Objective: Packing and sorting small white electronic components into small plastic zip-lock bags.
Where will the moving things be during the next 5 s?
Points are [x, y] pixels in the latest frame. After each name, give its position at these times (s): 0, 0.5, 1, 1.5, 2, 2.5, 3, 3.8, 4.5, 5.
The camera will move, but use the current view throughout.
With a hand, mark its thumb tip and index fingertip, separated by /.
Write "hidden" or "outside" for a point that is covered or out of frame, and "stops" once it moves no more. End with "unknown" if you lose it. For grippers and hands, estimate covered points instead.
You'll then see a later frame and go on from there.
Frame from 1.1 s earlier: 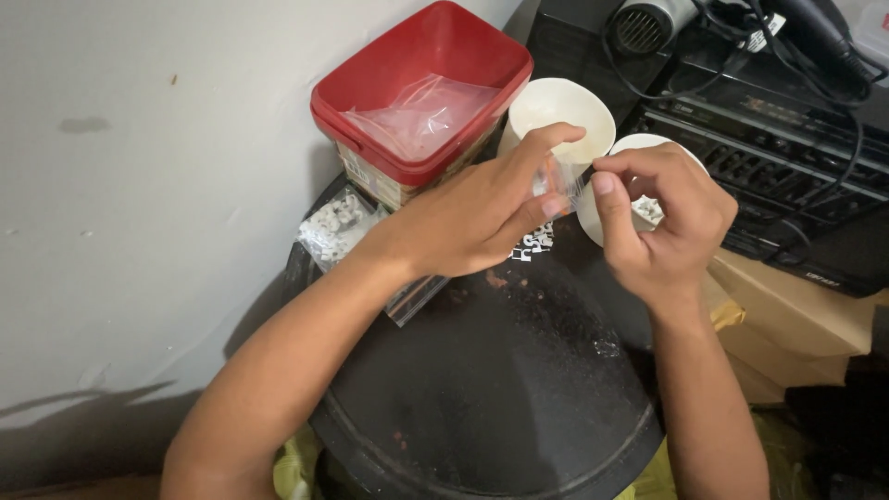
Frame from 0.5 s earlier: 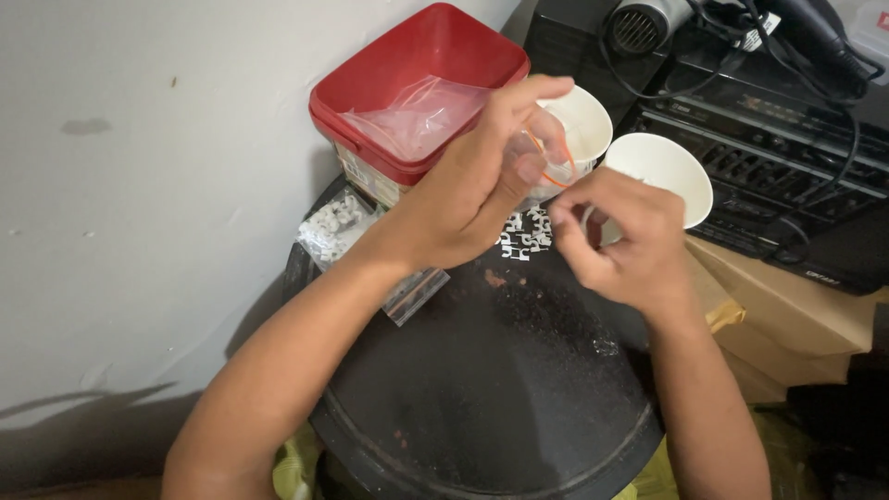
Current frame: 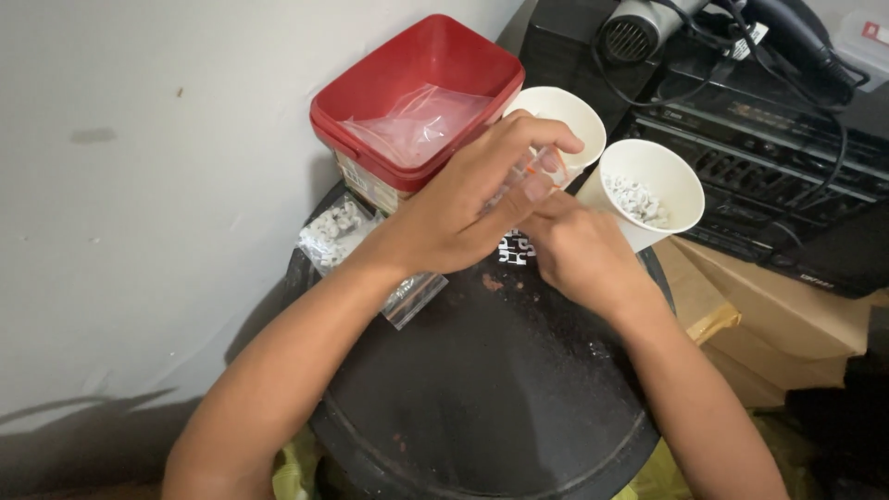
small clear zip-lock bag with orange seal: [543, 172] [536, 169] [536, 168] [535, 168] [530, 163] [536, 169] [528, 162] [534, 167] [542, 170] [542, 162]
small white plastic clip: hidden hidden hidden hidden [527, 214] [528, 207] [529, 200] [555, 191] [558, 191] [564, 176]
left hand: [544, 181]/[581, 150] [538, 181]/[584, 145] [533, 183]/[579, 144] [534, 181]/[580, 147] [530, 180]/[579, 135] [536, 177]/[582, 135] [520, 158]/[564, 97] [542, 163]/[574, 115] [548, 182]/[577, 132] [530, 171]/[571, 120]
right hand: [538, 232]/[514, 218] [529, 228]/[504, 221] [541, 204]/[523, 213] [533, 225]/[519, 229] [521, 212]/[516, 183] [528, 201]/[530, 187] [540, 198]/[539, 204] [545, 188]/[559, 170] [560, 189]/[563, 174] [566, 176]/[560, 155]

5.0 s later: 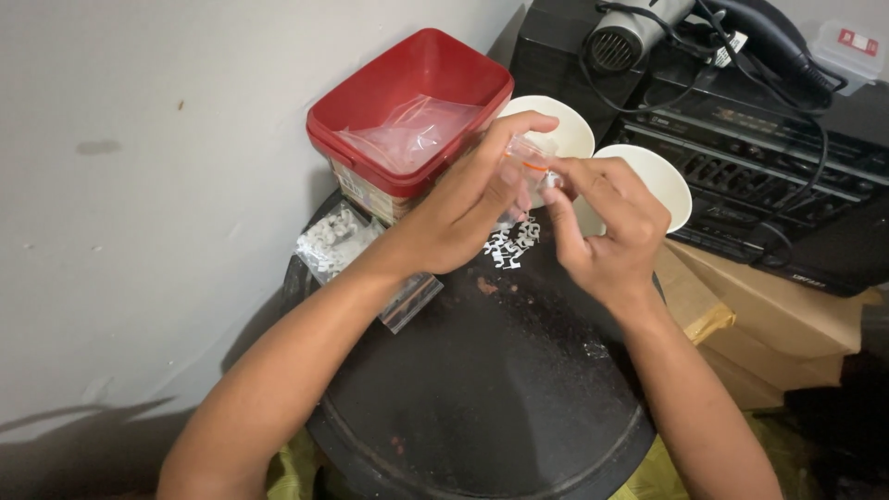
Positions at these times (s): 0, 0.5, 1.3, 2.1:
small clear zip-lock bag with orange seal: [528, 165] [520, 170] [536, 193] [533, 194]
small white plastic clip: [551, 179] [577, 173] [581, 168] [565, 175]
left hand: [515, 173]/[555, 125] [522, 165]/[522, 86] [549, 228]/[553, 139] [547, 231]/[558, 146]
right hand: [553, 179]/[546, 159] [579, 174]/[575, 157] [588, 165]/[592, 163] [567, 173]/[582, 177]

